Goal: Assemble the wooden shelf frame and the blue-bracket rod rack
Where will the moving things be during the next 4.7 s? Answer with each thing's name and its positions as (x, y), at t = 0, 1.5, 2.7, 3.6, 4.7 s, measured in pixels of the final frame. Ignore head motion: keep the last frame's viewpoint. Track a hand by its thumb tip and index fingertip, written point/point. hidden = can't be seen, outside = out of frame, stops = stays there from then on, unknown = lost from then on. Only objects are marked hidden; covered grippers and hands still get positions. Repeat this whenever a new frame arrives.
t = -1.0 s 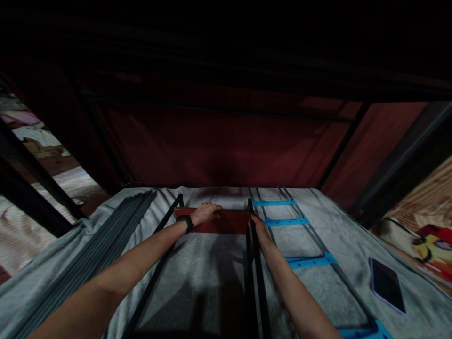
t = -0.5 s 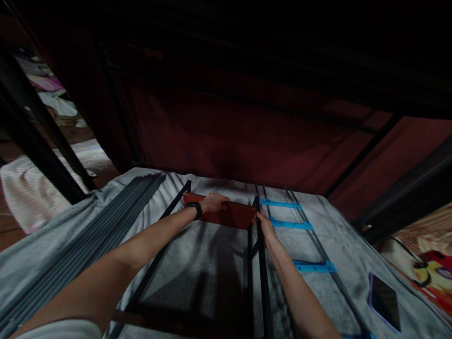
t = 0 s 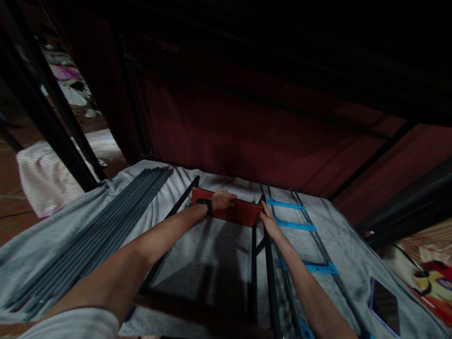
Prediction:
black metal side frame: (268, 264) (269, 255) (259, 257) (255, 252) (258, 251)
left hand: (233, 206)/(235, 205) (164, 231)/(163, 234) (257, 205)/(255, 207) (256, 210)/(265, 205) (259, 208)/(261, 203)
right hand: (259, 214)/(259, 202) (258, 212)/(258, 208) (260, 206)/(256, 204) (274, 211)/(271, 212) (272, 206)/(268, 209)

